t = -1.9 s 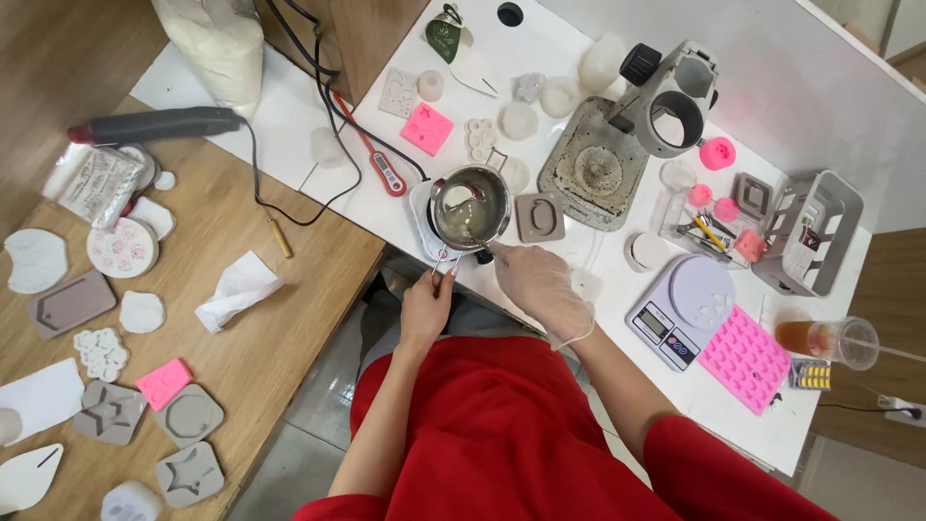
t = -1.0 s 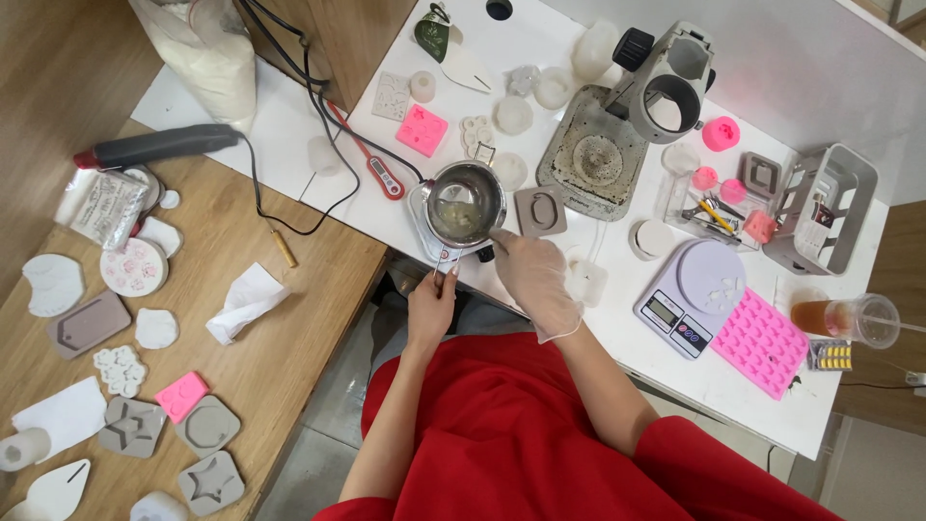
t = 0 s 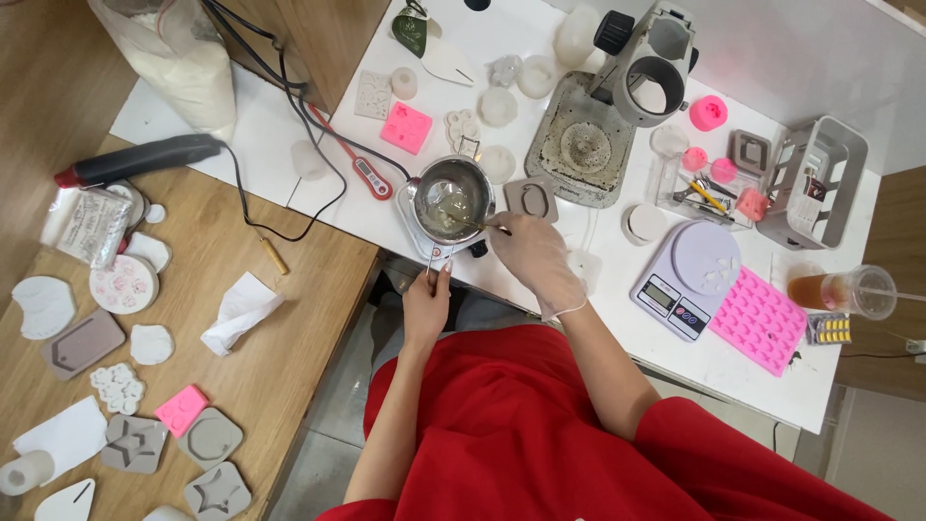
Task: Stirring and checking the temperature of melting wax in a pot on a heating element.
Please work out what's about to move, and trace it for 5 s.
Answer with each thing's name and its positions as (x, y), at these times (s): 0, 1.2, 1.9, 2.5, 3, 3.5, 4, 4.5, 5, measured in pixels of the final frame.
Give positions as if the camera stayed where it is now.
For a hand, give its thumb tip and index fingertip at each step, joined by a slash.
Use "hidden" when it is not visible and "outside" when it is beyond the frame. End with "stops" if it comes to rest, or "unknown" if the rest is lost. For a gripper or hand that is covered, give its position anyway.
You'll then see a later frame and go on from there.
thin gold stirring spoon: (476, 223) (476, 226) (468, 241) (473, 236) (461, 237) (470, 239) (478, 228) (472, 238) (470, 236)
left hand: (445, 266)/(443, 296) (454, 265)/(457, 294) (463, 265)/(468, 295) stops
right hand: (495, 233)/(492, 228) (498, 235)/(498, 232) (483, 254)/(481, 249) (488, 257)/(486, 251) (471, 252)/(468, 250) (490, 249)/(483, 247) (500, 247)/(497, 245) (492, 251)/(485, 246) (493, 251)/(487, 250)

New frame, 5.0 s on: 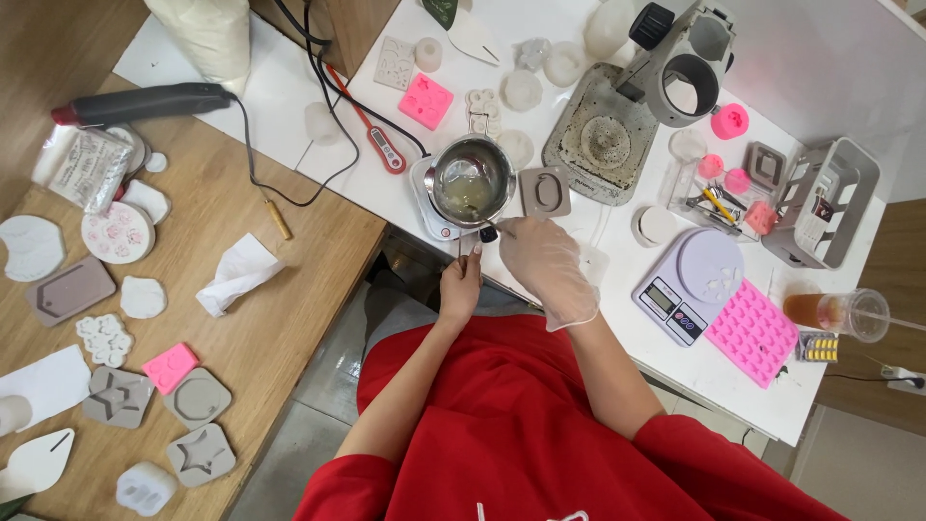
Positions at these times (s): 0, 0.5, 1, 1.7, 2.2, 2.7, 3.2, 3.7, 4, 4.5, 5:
steel melting pot with wire handle: (472, 181) (476, 183) (472, 182) (471, 181) (468, 173) (466, 134) (464, 138) (463, 153) (458, 151) (457, 158) (456, 163)
thin gold stirring spoon: (485, 219) (502, 206) (476, 219) (482, 216) (499, 200) (493, 136) (488, 116) (472, 122) (466, 127) (445, 131) (432, 141)
left hand: (476, 246)/(478, 278) (479, 248)/(478, 281) (478, 246)/(479, 279) (475, 247)/(477, 277) (463, 241)/(463, 270) (417, 194)/(408, 162) (411, 195)/(406, 159) (402, 197)/(402, 167) (398, 198)/(397, 166) (401, 201)/(397, 171) (401, 206)/(399, 176)
right hand: (507, 236)/(500, 234) (527, 230)/(520, 224) (492, 236)/(482, 231) (492, 230)/(488, 225) (514, 203)/(513, 199) (517, 141)/(510, 136) (513, 101)/(510, 95) (466, 115)/(464, 105) (466, 87)/(465, 88) (430, 101)/(432, 105) (412, 117)/(414, 121)

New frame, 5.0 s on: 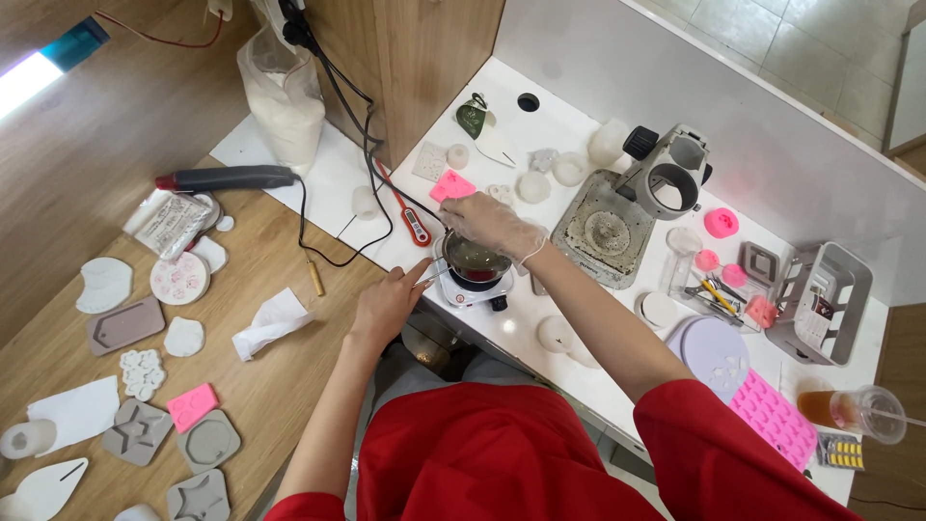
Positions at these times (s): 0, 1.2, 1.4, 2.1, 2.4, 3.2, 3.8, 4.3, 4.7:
right hand: (443, 214)/(444, 218) (435, 225)/(436, 222) (455, 204)/(455, 203) (444, 212)/(447, 210) (440, 215)/(441, 214) (438, 233)/(437, 227) (445, 223)/(448, 225) stops

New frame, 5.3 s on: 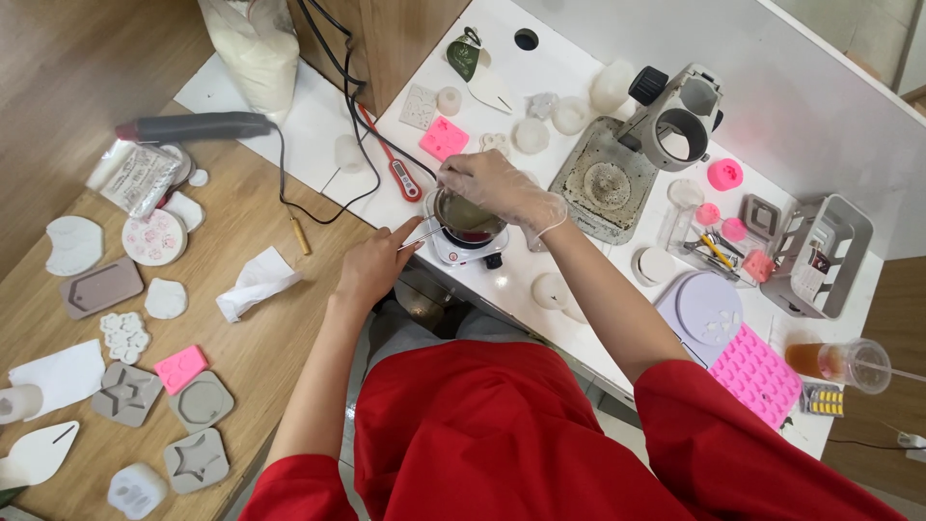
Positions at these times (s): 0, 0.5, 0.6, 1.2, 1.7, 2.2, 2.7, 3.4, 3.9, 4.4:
thin gold stirring spoon: (453, 192) (450, 195) (454, 190) (454, 194) (451, 193) (453, 192) (451, 195) (453, 204) (458, 205) (494, 203)
right hand: (443, 175)/(439, 185) (445, 183)/(442, 192) (445, 175)/(443, 181) (444, 185)/(440, 185) (447, 179)/(442, 177) (447, 174)/(444, 173) (444, 178)/(442, 177) (445, 191)/(443, 192) (457, 190)/(453, 190) (516, 186)/(504, 195)

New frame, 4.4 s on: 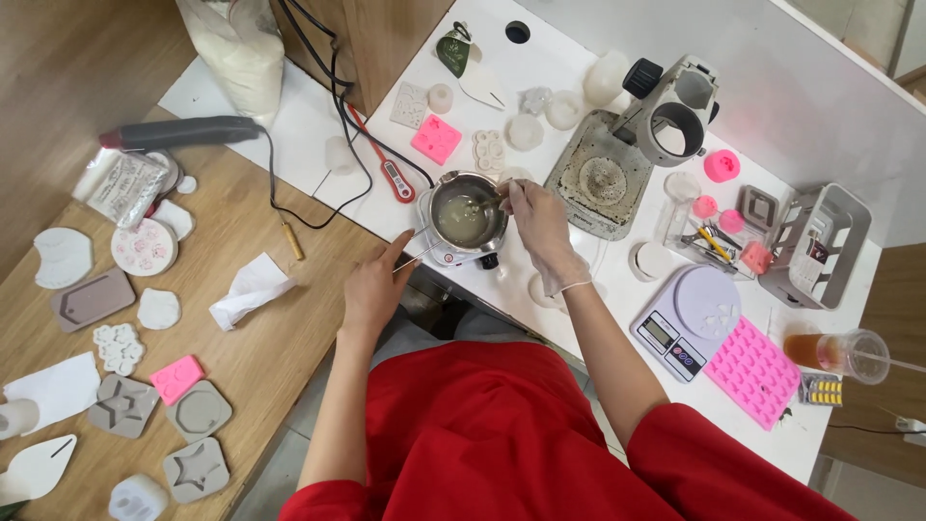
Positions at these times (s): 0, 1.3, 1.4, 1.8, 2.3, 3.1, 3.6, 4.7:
steel melting pot with wire handle: (466, 213) (488, 208) stops
thin gold stirring spoon: (491, 203) (492, 208) (492, 203) (489, 209) (489, 209) (490, 214) (489, 216) (500, 227)
left hand: (414, 265)/(411, 231) (409, 286)/(358, 252) (414, 290)/(363, 270) (414, 255)/(450, 270) (418, 248)/(450, 269) (492, 266)/(479, 268) (502, 270)/(484, 267) (499, 282)/(489, 285)
right hand: (512, 185)/(501, 194) (526, 188)/(507, 200) (517, 187)/(499, 199) (512, 198)/(495, 209) (516, 194)/(498, 207) (519, 201)/(504, 210) (517, 202)/(502, 212) (521, 216)/(517, 220)

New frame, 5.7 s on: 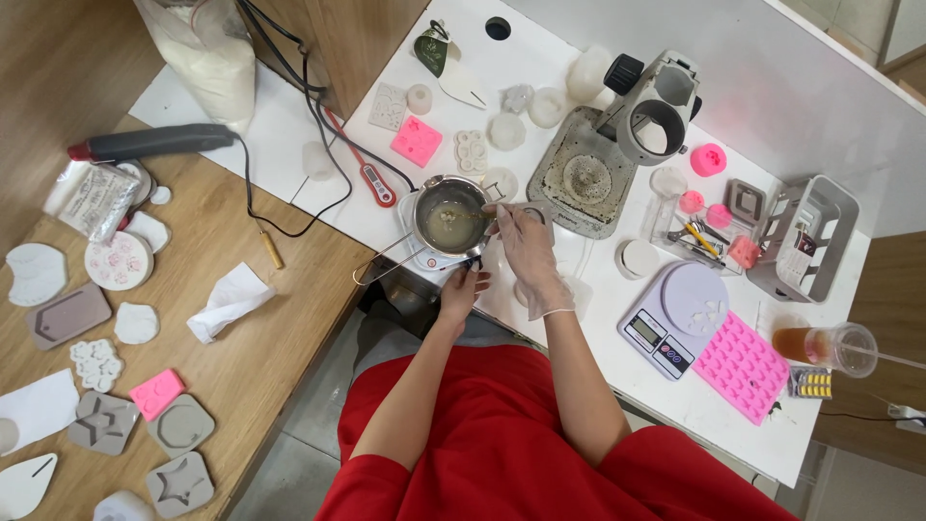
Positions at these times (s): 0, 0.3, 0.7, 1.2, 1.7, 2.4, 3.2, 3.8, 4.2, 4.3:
left hand: (476, 266)/(479, 267) (473, 264)/(478, 267) (486, 269)/(471, 274) (487, 268)/(470, 274) (407, 283)/(415, 282) (376, 268)/(346, 246) (386, 272)/(363, 256) stops
right hand: (496, 204)/(488, 215) (493, 204)/(488, 213) (494, 208)/(488, 212) (491, 211)/(482, 218) (510, 199)/(502, 202) (497, 198)/(477, 216) (498, 202)/(483, 217) (500, 207)/(484, 220) (492, 210)/(477, 220) (486, 212)/(473, 223)

